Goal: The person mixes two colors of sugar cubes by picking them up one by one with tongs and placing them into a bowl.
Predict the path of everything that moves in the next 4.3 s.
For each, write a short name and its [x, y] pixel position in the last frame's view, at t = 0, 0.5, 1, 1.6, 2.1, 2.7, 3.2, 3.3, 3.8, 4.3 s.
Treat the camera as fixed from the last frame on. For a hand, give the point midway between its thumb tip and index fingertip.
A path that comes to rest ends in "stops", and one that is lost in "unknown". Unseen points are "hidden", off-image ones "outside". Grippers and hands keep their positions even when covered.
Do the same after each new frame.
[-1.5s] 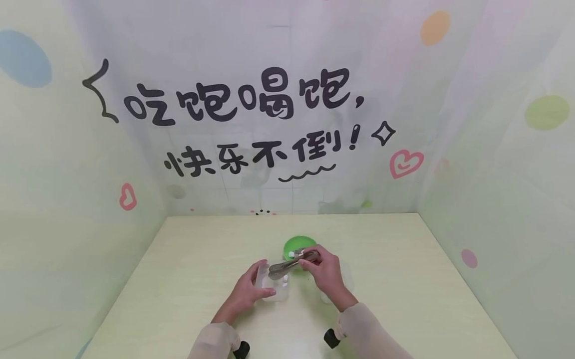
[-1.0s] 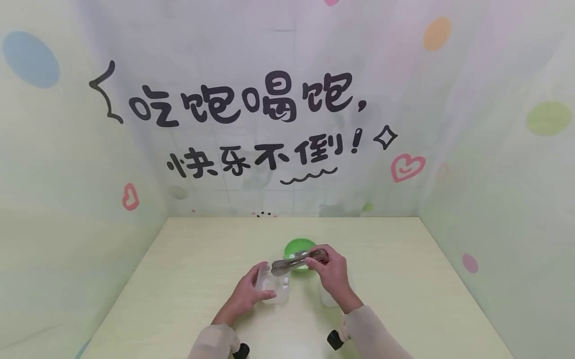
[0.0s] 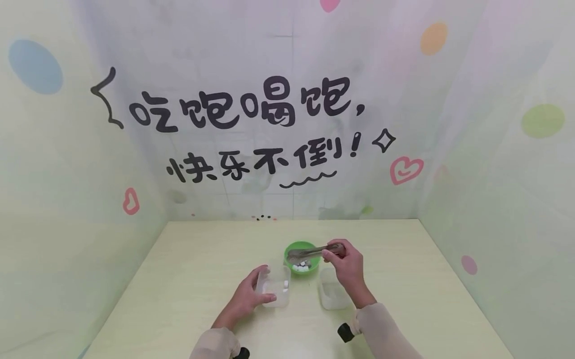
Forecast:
metal tongs: [314, 252] [318, 254] [317, 254] [298, 262] [291, 270] [291, 272] stops
right hand: [317, 248] [320, 250] [319, 250] [302, 256] [293, 261] [288, 263] [284, 267] stops

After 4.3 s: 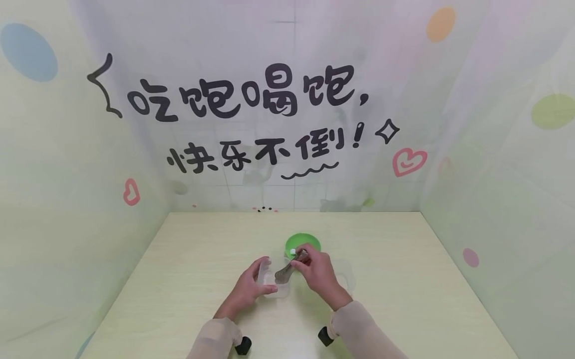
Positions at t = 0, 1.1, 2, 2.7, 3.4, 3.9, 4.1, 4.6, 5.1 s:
metal tongs: [291, 266] [300, 249] [315, 239] [307, 244] [292, 260] stops
right hand: [286, 258] [301, 240] [315, 231] [308, 235] [290, 249] [288, 251] [285, 252] [283, 254] [288, 252]

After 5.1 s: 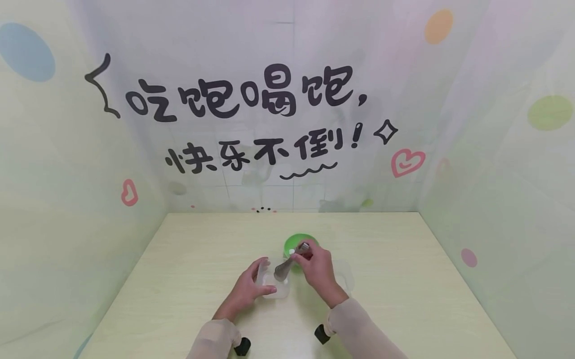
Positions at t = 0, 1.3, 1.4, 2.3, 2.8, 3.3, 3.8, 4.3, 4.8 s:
metal tongs: [291, 261] [292, 256] [294, 254] [314, 237] [316, 238] [318, 239] [328, 236] [342, 237] [351, 241]
right hand: [287, 252] [289, 247] [292, 244] [313, 229] [317, 229] [320, 229] [331, 231] [345, 236] [352, 242]

